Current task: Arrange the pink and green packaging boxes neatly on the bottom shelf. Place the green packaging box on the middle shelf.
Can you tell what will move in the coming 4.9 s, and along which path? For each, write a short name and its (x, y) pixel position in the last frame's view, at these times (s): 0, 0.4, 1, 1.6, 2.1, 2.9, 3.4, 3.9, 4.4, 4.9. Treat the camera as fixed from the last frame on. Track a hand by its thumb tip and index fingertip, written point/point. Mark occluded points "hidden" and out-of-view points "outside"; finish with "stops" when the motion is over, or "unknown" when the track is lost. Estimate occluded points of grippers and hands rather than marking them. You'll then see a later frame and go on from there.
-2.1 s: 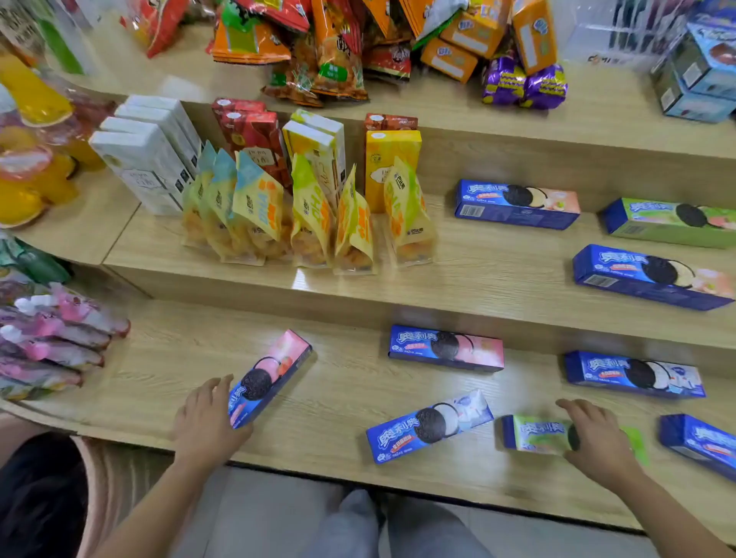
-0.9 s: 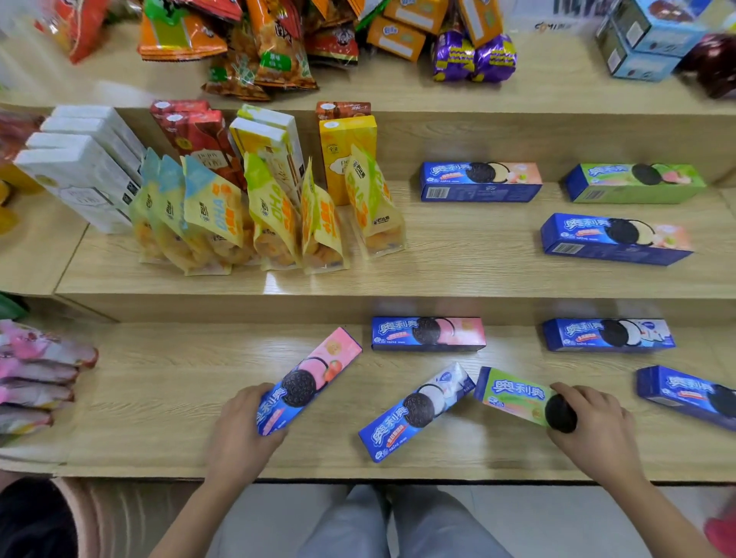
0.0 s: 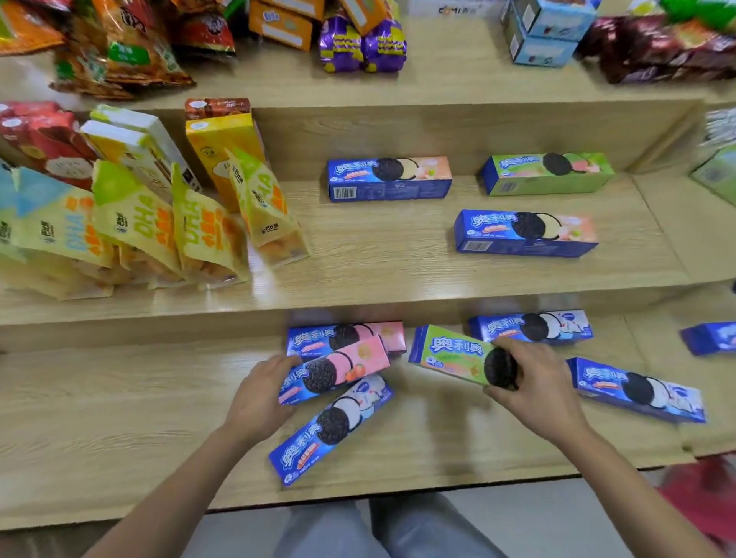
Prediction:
pink and blue Oreo box: (333, 370) (352, 386) (348, 365) (396, 355) stops
green Oreo box: (483, 362) (466, 350) (448, 355) (451, 358) (454, 383) (651, 393) (672, 374) (680, 317) (639, 171) (564, 190)
blue and white Oreo box: (331, 428) (331, 428) (331, 428) (331, 428) (344, 433) (517, 429) (537, 419) (565, 412) stops
left hand: (297, 408)/(301, 363) (311, 424)/(324, 378) (313, 402)/(318, 369) (331, 410)/(332, 386) (334, 480)/(343, 423) (506, 448)/(515, 406) (529, 437)/(534, 398) (623, 379)/(598, 343) (603, 196)/(591, 146) (528, 209)/(519, 166)
right hand: (484, 393)/(491, 346) (471, 380)/(472, 335) (449, 384)/(453, 337) (451, 387)/(456, 339) (454, 411)/(461, 364) (656, 425)/(666, 374) (681, 401)/(686, 355) (696, 343)/(690, 296) (646, 195)/(638, 150) (574, 208)/(568, 172)

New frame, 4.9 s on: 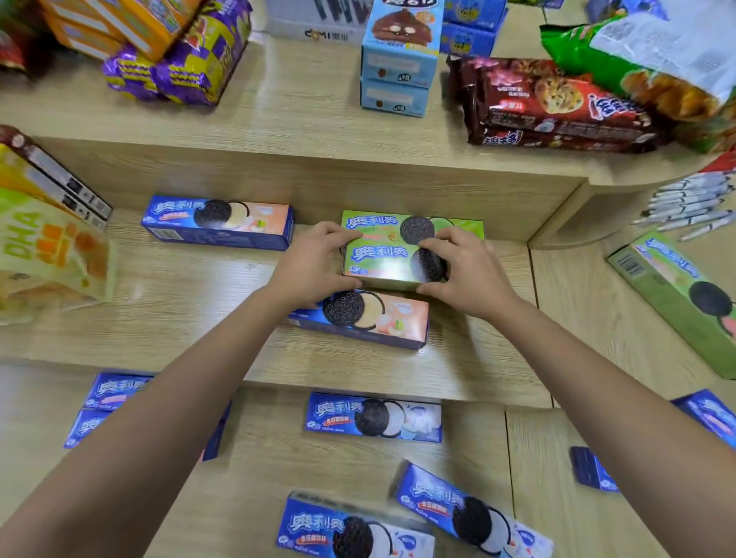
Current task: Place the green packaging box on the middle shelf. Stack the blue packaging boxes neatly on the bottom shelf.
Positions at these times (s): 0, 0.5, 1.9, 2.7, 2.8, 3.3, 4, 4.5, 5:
blue and white Oreo box: (355, 534) (355, 534) (357, 540) (367, 522) (369, 520) (372, 516) (364, 501) stops
blue and white Oreo box: (474, 518) (474, 518) (469, 514) (370, 469) (371, 468) (373, 469) (367, 456) (379, 462) (379, 462)
left hand: (359, 283)/(359, 230) (353, 283)/(352, 236) (292, 552)/(314, 501) (320, 539)/(306, 468) (320, 540)/(309, 465) (317, 541)/(295, 469) (313, 525)/(312, 464) (325, 512)/(336, 494) outside/(612, 554)
right hand: (418, 290)/(421, 243) (409, 295)/(412, 257) outside/(499, 518) (401, 504)/(395, 453) (398, 502)/(394, 449) outside/(460, 490) (414, 529)/(423, 479) (489, 536)/(489, 518) outside

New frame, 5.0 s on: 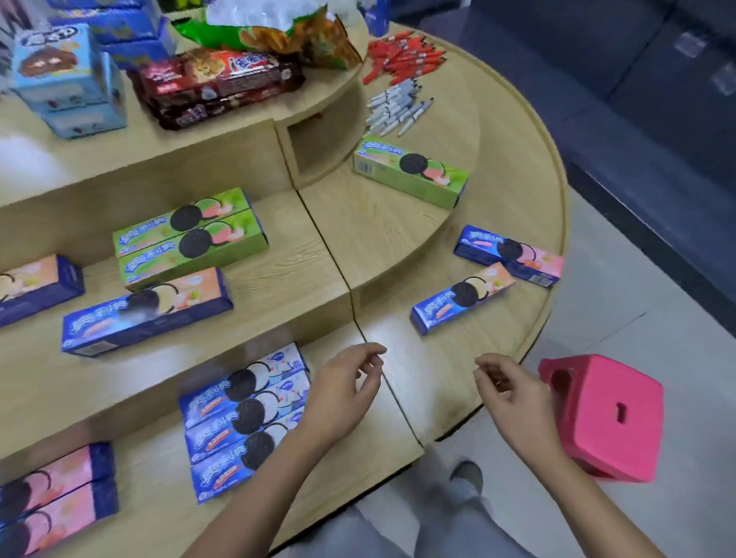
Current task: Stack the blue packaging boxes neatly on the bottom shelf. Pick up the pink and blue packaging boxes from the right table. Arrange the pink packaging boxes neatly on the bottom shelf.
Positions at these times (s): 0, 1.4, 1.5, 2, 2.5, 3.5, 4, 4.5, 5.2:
peach and blue Oreo box: (462, 297) (462, 299) (463, 299) (466, 320) outside outside outside outside outside
pink and blue Oreo box: (509, 254) (496, 252) (496, 253) (479, 247) (399, 432) (58, 521) outside outside outside
left hand: (379, 366)/(388, 352) (455, 318)/(443, 290) (457, 318)/(444, 292) (473, 347)/(448, 322) outside outside outside outside outside
right hand: (478, 376)/(473, 365) (524, 268)/(515, 247) (523, 266)/(515, 247) (514, 248)/(498, 235) (438, 441)/(429, 423) outside/(66, 537) outside outside outside

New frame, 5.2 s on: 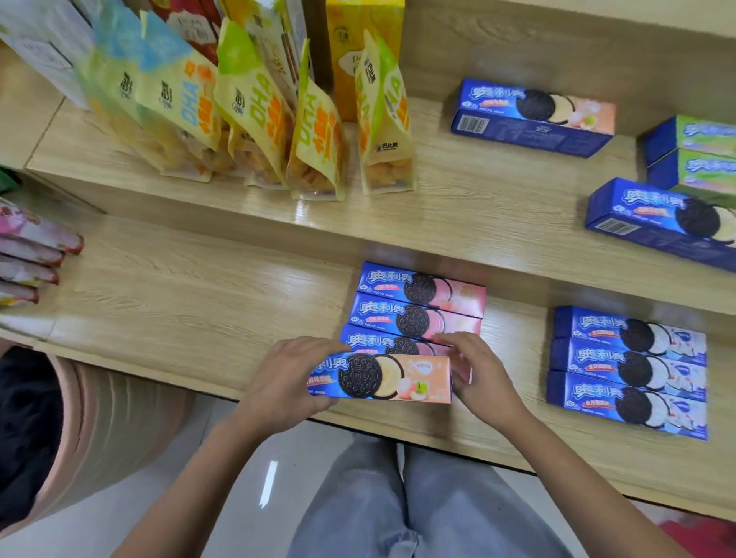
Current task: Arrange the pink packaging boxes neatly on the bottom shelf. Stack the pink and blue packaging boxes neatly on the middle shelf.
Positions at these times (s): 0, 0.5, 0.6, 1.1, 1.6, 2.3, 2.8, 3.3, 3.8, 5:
peach and blue Oreo box: (369, 376) (482, 243) (506, 214) (518, 208) (514, 205) (514, 205) (514, 205) (514, 205) (510, 205) (529, 185)
peach and blue Oreo box: (679, 223) (679, 223) (679, 223) (679, 223) (684, 229) (574, 159) (530, 152) (534, 145) stops
left hand: (337, 395)/(348, 348) (447, 259)/(459, 209) (465, 235)/(479, 187) (502, 216)/(499, 171) (642, 221)/(642, 172) (510, 177)/(506, 121) (487, 155)/(472, 103) (471, 161)/(470, 118) (449, 222)/(424, 193) (685, 381)/(717, 377)
right hand: (455, 370)/(436, 337) (545, 279)/(572, 225) (563, 254)/(589, 205) (601, 242)/(625, 204) outside (657, 182)/(673, 150) (603, 170)/(604, 147) (612, 189)/(618, 172) (568, 242)/(595, 211) (731, 524)/outside

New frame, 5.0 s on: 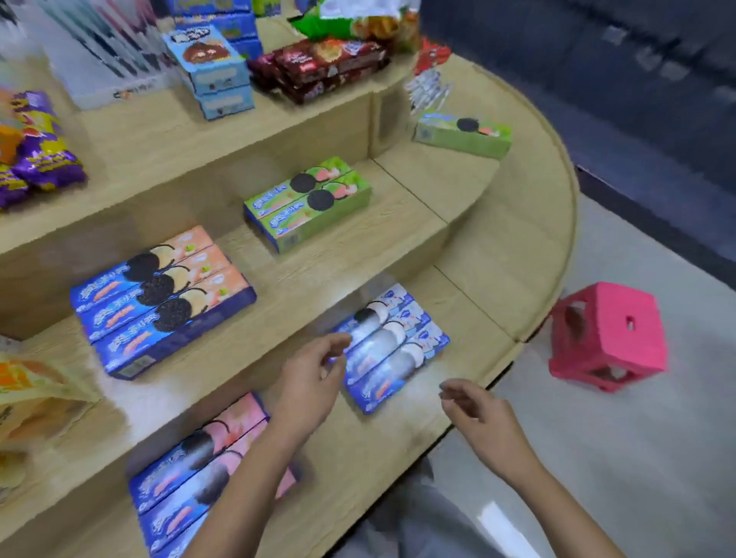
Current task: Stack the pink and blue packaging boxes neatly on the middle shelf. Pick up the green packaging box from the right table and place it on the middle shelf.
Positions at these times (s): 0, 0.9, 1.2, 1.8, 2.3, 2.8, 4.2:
green Oreo box: (463, 133) (463, 133) (463, 133) (454, 133) (459, 126) (370, 220) (329, 221)
left hand: (342, 360)/(354, 340) (542, 290)/(558, 272) (491, 180)/(494, 160) (432, 148)/(391, 125) (431, 137)/(408, 121) (342, 249)/(311, 247) (311, 249)/(275, 230)
right hand: (443, 405)/(438, 392) (624, 234)/(614, 226) (571, 161)/(562, 153) (494, 148)/(490, 125) (490, 148)/(482, 124) (417, 219)/(398, 189) (367, 217)/(349, 178)

